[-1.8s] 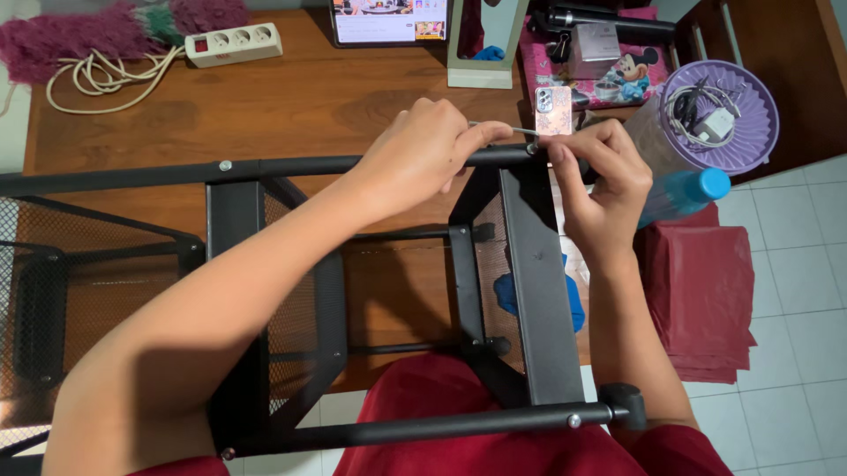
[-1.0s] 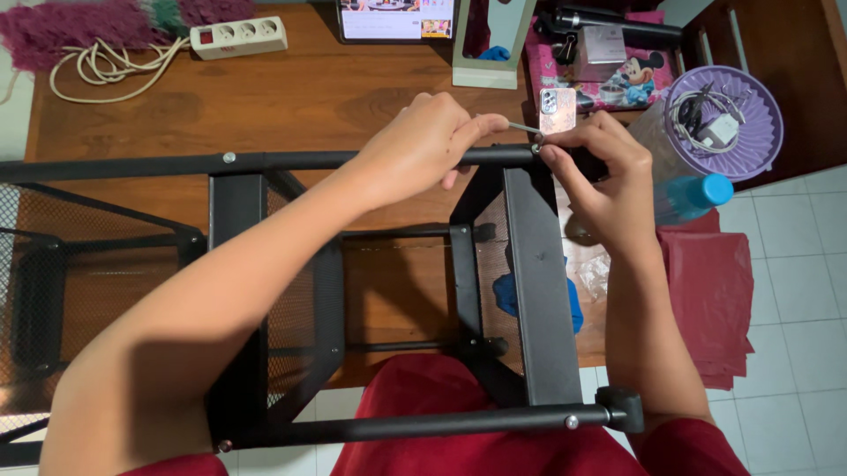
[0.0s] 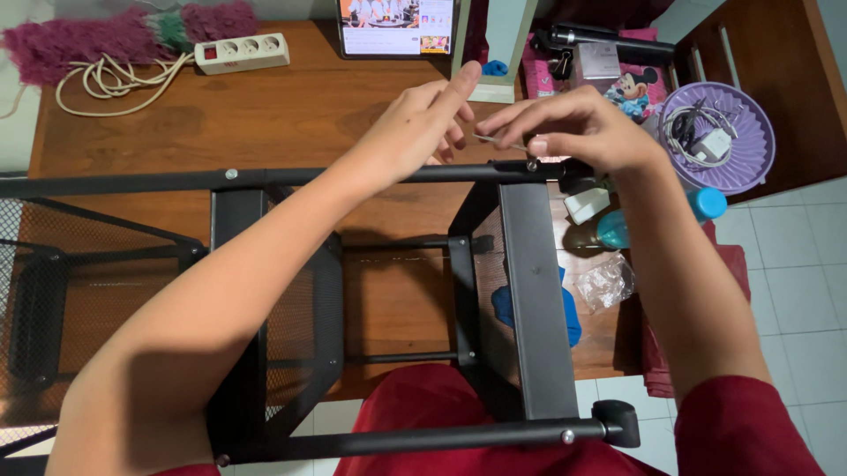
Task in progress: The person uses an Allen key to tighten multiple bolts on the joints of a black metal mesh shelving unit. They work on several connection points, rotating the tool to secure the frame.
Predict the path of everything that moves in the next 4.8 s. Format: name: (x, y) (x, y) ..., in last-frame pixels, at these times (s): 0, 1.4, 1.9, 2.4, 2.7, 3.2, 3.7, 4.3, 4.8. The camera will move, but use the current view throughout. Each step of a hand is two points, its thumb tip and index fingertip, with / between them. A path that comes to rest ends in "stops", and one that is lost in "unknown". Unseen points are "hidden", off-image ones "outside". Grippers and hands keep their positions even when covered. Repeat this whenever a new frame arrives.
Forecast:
silver Allen key: (504, 141) (506, 141) (534, 133) (536, 135) (537, 136) (544, 135) (554, 150) (545, 142) (541, 143)
left hand: (465, 71)/(463, 122) (495, 178)/(437, 179) (496, 175)/(449, 181) (496, 175)/(451, 184) (496, 176)/(444, 185) (494, 172)/(444, 183) (496, 171)/(442, 179) (494, 170)/(450, 176) (490, 168)/(440, 175)
right hand: (532, 150)/(508, 144) (473, 126)/(479, 104) (529, 97)/(545, 77) (551, 163)/(524, 117) (544, 157)/(524, 115) (546, 157)/(555, 120) (547, 161)/(580, 157) (560, 144)/(562, 132) (547, 148)/(559, 138)

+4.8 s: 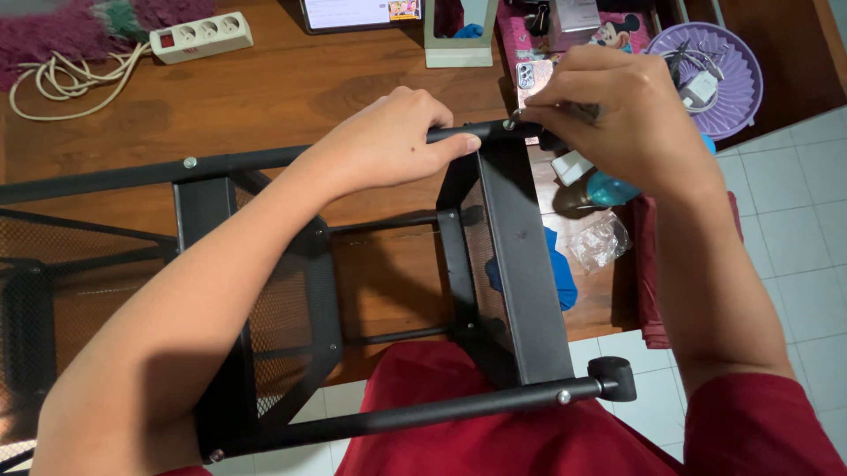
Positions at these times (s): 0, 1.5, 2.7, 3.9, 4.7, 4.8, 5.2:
silver Allen key: (521, 112) (530, 119) (540, 126) (524, 142) stops
left hand: (472, 144)/(422, 157) (476, 142)/(425, 155) (479, 141)/(443, 145) (480, 141)/(429, 150) (480, 146)/(441, 150) stops
right hand: (528, 117)/(540, 104) (526, 119)/(575, 145) (571, 145)/(589, 157) (600, 150)/(602, 137) (541, 179)/(491, 124) (545, 186)/(484, 119) (536, 194)/(473, 113)

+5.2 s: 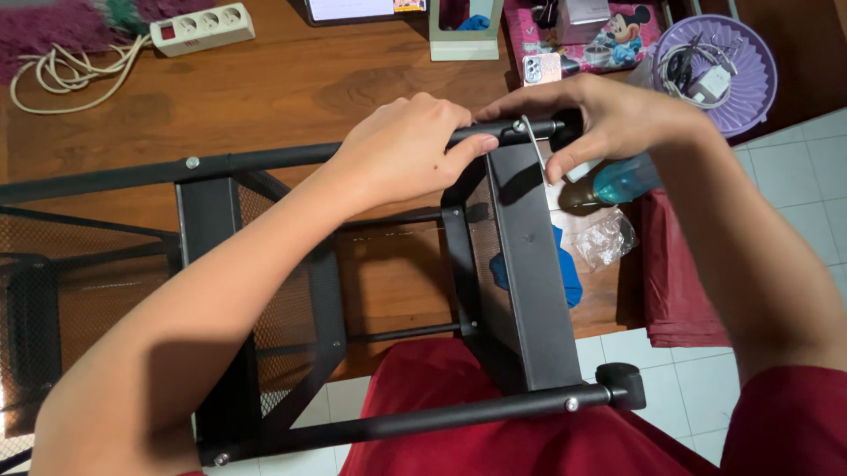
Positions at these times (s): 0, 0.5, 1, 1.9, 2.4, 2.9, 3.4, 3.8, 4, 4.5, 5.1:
silver Allen key: (535, 145) (515, 143) (500, 137) (526, 164) (602, 139) hidden hidden hidden (763, 239) (670, 268) (508, 317)
left hand: (491, 144)/(455, 148) (490, 144)/(455, 146) (484, 137)/(461, 142) (487, 143)/(450, 149) (484, 154)/(517, 128) (482, 152)/(516, 125) (459, 163)/(521, 109) (390, 324)/(383, 279) (352, 335)/(334, 249) (391, 397)/(351, 388) (389, 375)/(342, 367)
right hand: (551, 195)/(488, 112) (512, 182)/(485, 112) (489, 165)/(492, 116) (554, 128)/(547, 132) (628, 131)/(631, 127) (630, 180)/(630, 176) (664, 191)/(663, 188) (754, 218)/(748, 216) (770, 242)/(759, 240) (649, 314)/(656, 311) (488, 324)/(499, 319)

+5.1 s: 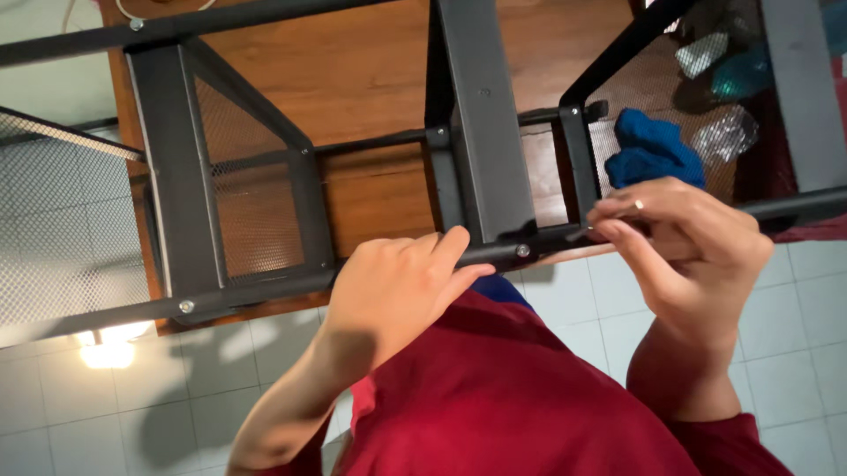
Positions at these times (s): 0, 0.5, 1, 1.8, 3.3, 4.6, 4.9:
silver Allen key: (633, 206) (550, 219) (540, 225) (526, 217) (513, 198) (513, 209) (514, 212)
left hand: (490, 272)/(440, 263) (482, 272)/(429, 266) (496, 276)/(481, 251) (505, 270)/(516, 251) (489, 268)/(490, 255) (484, 265)/(473, 248) (470, 270)/(472, 246)
right hand: (605, 215)/(623, 207) (542, 232)/(552, 218) (534, 233)/(546, 221) (526, 233)/(533, 198) (522, 247)/(519, 232) (557, 242)/(548, 188) (457, 297)/(451, 175)

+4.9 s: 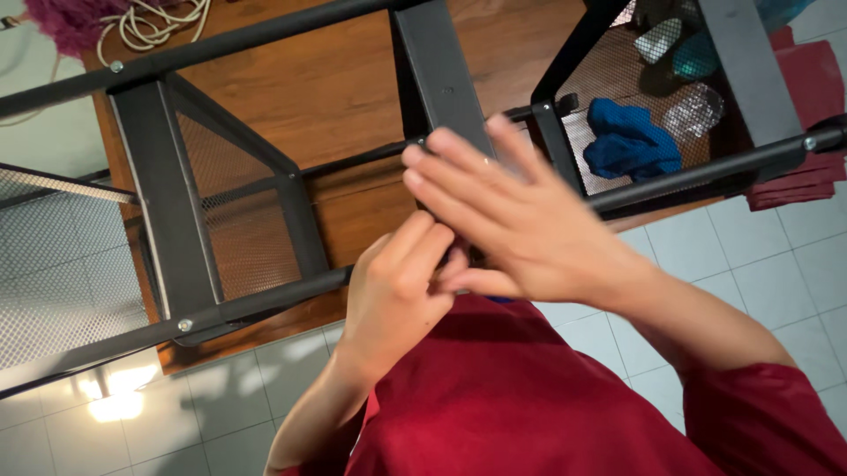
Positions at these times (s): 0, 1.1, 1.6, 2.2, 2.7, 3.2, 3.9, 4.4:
silver Allen key: (494, 196) (500, 206) (501, 213) (527, 226) (538, 238) (543, 237) (536, 250) (531, 251)
left hand: (462, 260)/(460, 235) (486, 242)/(444, 260) (488, 243)/(445, 273) (491, 239)/(440, 274) (493, 241)/(442, 274) (491, 241)/(441, 275) (490, 240)/(439, 272) (460, 264)/(414, 273)
right hand: (451, 286)/(428, 169) (516, 243)/(484, 188) (516, 242)/(493, 197) (519, 243)/(552, 209) (531, 241)/(574, 219) (524, 248)/(589, 242) (533, 252)/(577, 269) (542, 255)/(577, 269)

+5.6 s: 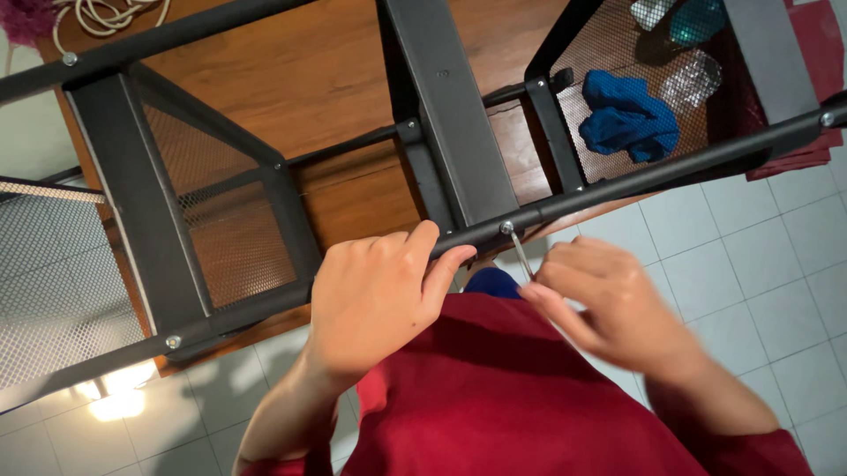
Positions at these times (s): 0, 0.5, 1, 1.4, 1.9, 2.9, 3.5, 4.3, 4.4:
silver Allen key: (523, 259) (530, 262) (527, 261) (524, 263) (503, 262) (488, 251) (486, 242) stops
left hand: (469, 252)/(421, 266) (467, 250)/(418, 264) (466, 251)/(418, 263) (472, 254)/(422, 259) (476, 254)/(426, 256) (471, 254)/(426, 263) (468, 259)/(426, 260) (455, 245)/(424, 281) (457, 238)/(427, 274)
right hand: (528, 294)/(554, 298) (569, 288)/(565, 201) (550, 294)/(523, 201) (541, 300)/(531, 206) (491, 299)/(536, 218) (463, 273)/(531, 221) (507, 261)/(530, 213) (538, 235)/(563, 228) (540, 238)/(569, 234)

